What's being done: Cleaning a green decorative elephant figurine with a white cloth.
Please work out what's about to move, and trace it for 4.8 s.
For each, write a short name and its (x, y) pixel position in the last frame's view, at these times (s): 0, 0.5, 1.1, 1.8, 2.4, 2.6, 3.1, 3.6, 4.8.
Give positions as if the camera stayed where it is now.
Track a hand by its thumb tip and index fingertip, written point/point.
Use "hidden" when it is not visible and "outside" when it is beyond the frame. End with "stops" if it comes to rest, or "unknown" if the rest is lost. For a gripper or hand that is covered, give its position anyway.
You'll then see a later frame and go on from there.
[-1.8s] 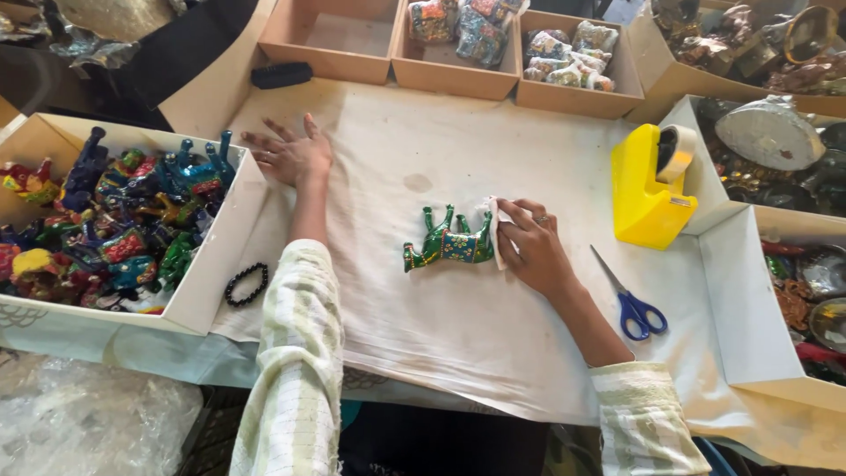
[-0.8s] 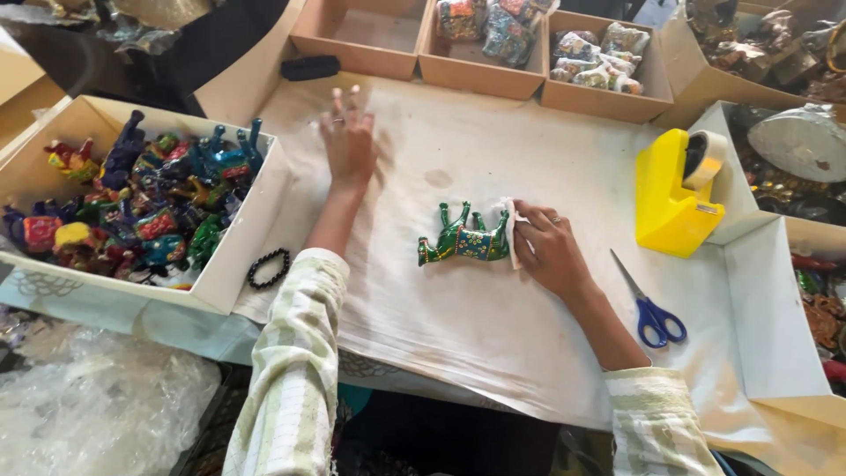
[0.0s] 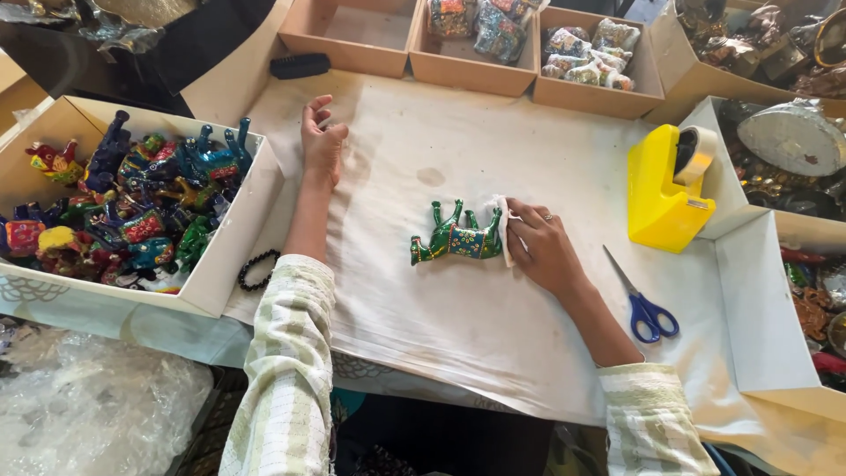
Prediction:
white cloth: (504, 226) (505, 228) (506, 226) (504, 225) (504, 225) (505, 225) (502, 225) (504, 225) (508, 207)
left hand: (340, 128)/(325, 96) (335, 142)/(329, 104) (323, 132)/(306, 93) (336, 144)/(333, 107) (321, 151)/(319, 106) (328, 150)/(304, 114) (317, 122)/(316, 120) (318, 118)/(309, 110) (456, 246)/(456, 195)
right hand: (512, 239)/(505, 229) (512, 239)/(506, 229) (514, 239)/(507, 227) (513, 238)/(505, 226) (513, 240)/(505, 226) (512, 238)/(506, 227) (513, 242)/(506, 230) (513, 241)/(504, 229) (508, 219)/(510, 217)

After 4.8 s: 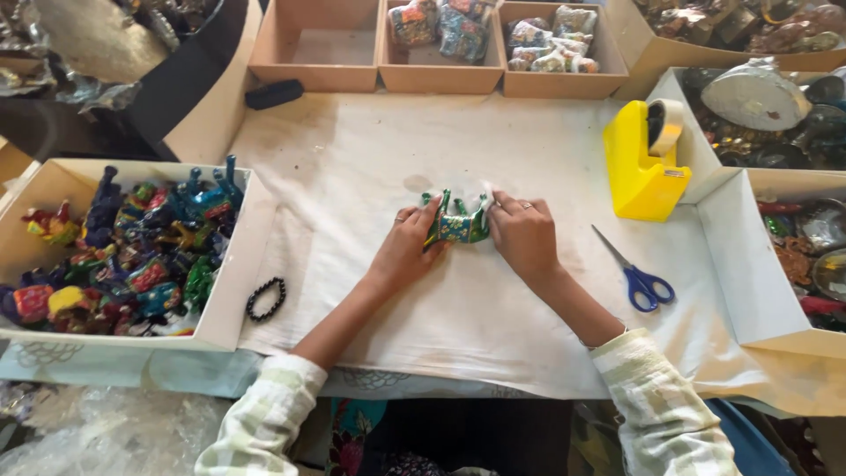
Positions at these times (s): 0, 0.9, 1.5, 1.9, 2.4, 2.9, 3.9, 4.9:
green painted horse-like figurine: (455, 227) (436, 219) (443, 208) (436, 215) stops
white cloth: (489, 201) (459, 196) (477, 185) (456, 195) (462, 194) (468, 194) (458, 200) (454, 202)
left hand: (445, 245)/(438, 196) (432, 247)/(428, 191) (435, 239)/(430, 180) (435, 242)/(433, 184) (436, 243)/(434, 185) (439, 241)/(437, 185) (440, 243)/(433, 180) (441, 244)/(432, 179)
right hand: (491, 213)/(492, 210) (459, 230)/(457, 206) (467, 224)/(482, 189) (447, 240)/(456, 198) (450, 240)/(457, 198) (454, 235)/(462, 195) (450, 242)/(449, 204) (444, 248)/(442, 209)

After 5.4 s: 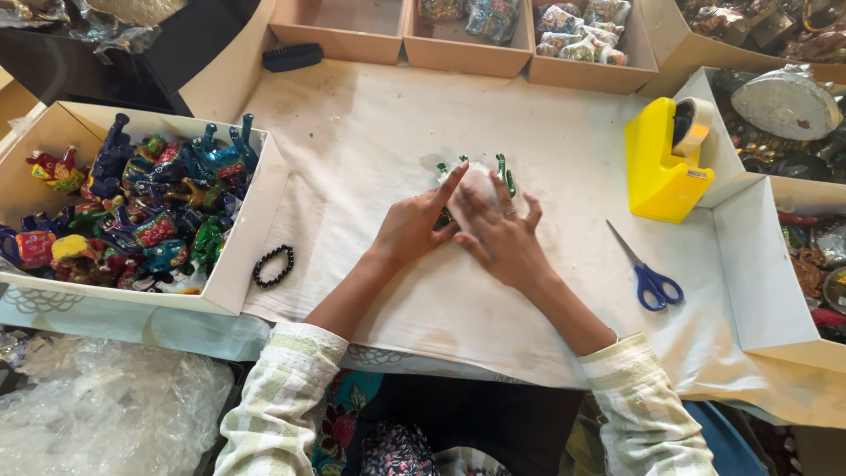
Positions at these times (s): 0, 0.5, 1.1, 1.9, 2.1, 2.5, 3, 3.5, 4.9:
green painted horse-like figurine: (461, 198) (462, 199) (460, 200) (478, 192) (479, 191) (482, 189) (476, 192) (469, 194) (466, 200)
white cloth: (475, 186) (475, 185) (487, 173) (503, 157) (502, 160) (472, 180) (504, 166) (483, 184) (488, 176)
left hand: (459, 227)/(462, 161) (460, 227)/(463, 160) (460, 227)/(462, 162) (457, 217)/(498, 200) (460, 222)/(498, 205) (448, 218)/(482, 186) (464, 223)/(513, 232) (461, 222)/(474, 173) (469, 224)/(479, 181)
right hand: (460, 233)/(462, 194) (458, 235)/(461, 193) (471, 221)/(476, 181) (489, 206)/(494, 166) (484, 212)/(489, 172) (455, 233)/(460, 191) (489, 206)/(488, 169) (464, 229)/(467, 188) (479, 215)/(500, 173)

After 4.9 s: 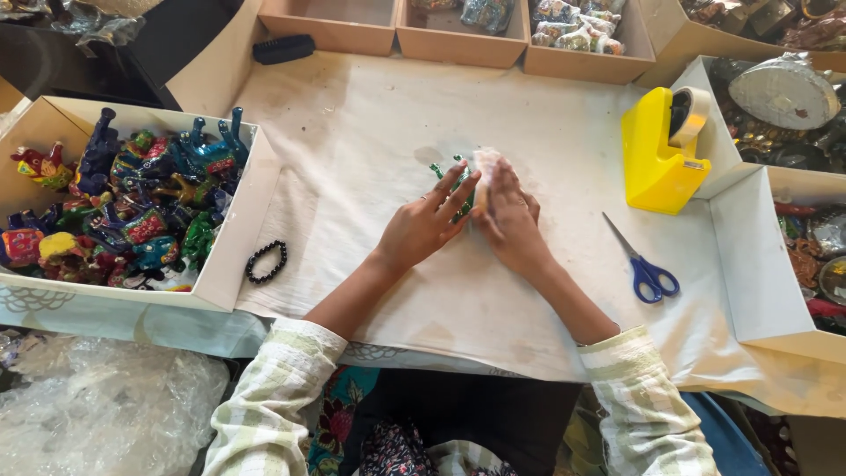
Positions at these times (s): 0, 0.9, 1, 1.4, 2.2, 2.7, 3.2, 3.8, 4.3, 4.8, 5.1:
green painted horse-like figurine: (463, 194) (491, 201) (494, 201) (485, 201) (479, 211) (471, 214) (470, 196) (477, 207) stops
white cloth: (485, 171) (457, 215) (455, 216) (460, 211) (477, 214) (475, 202) (491, 178) (478, 193) (477, 182) (465, 183) (460, 189)
left hand: (466, 219)/(477, 176) (473, 224)/(446, 154) (470, 218)/(446, 150) (450, 209)/(458, 149) (447, 221)/(462, 156) (479, 234)/(474, 228) (471, 220)/(466, 223) (477, 233)/(468, 231) stops
right hand: (476, 210)/(498, 167) (454, 235)/(453, 194) (454, 237)/(454, 195) (468, 221)/(457, 190) (483, 224)/(480, 195) (482, 218)/(476, 192) (491, 209)/(488, 198) (480, 216)/(479, 178) (469, 220)/(483, 169) (462, 232)/(477, 176) (475, 223)/(470, 183)

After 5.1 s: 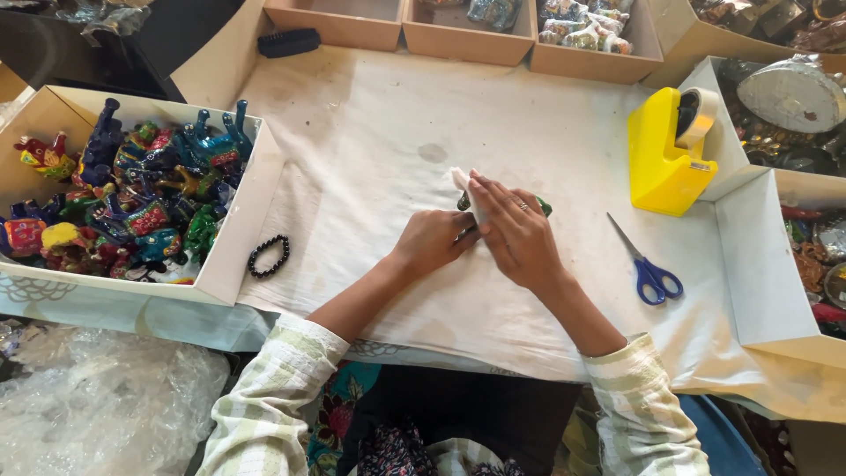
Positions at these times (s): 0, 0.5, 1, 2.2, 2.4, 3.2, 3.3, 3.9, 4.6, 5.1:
white cloth: (467, 186) (503, 187) (493, 186) (515, 202) (500, 208) (499, 205) (508, 202) (503, 206) stops
left hand: (478, 233)/(472, 230) (479, 220)/(476, 220) (479, 228)/(476, 225) (486, 236)/(473, 232) (485, 236)/(470, 233) (485, 238)/(478, 230) (485, 239)/(479, 229) (484, 238)/(477, 228) (482, 233)/(485, 200) (480, 218)/(481, 201)
right hand: (481, 221)/(477, 181) (503, 195)/(510, 181) (478, 225)/(497, 179) (496, 203)/(513, 198) (476, 227)/(499, 189) (484, 217)/(502, 201) (493, 208)/(506, 208) (488, 211)/(494, 193) (475, 223)/(495, 191) (492, 212)/(490, 169)

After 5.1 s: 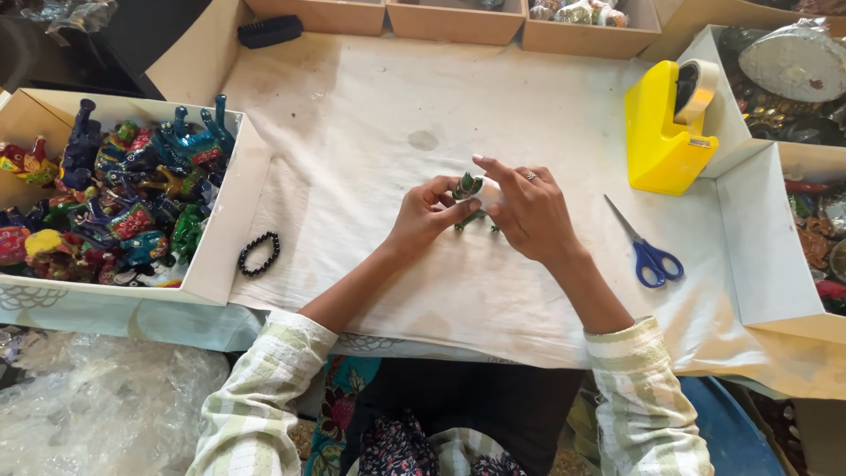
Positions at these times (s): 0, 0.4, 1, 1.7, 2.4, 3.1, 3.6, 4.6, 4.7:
green painted horse-like figurine: (472, 196) (469, 195) (470, 197) (469, 198) (472, 199) (470, 198) (474, 196) (482, 212) (483, 213)
left hand: (474, 207)/(475, 190) (468, 203)/(470, 192) (467, 208)/(470, 193) (478, 204)/(474, 188) (482, 207)/(478, 184) (481, 208)/(475, 181) (484, 212)/(484, 172) (494, 212)/(484, 196) (493, 211)/(483, 198)
right hand: (485, 202)/(482, 157) (475, 210)/(468, 160) (476, 212)/(476, 180) (469, 223)/(475, 178) (495, 194)/(492, 181) (488, 196)/(487, 185) (498, 187)/(498, 177) (492, 186)/(482, 175) (487, 196)/(479, 174)

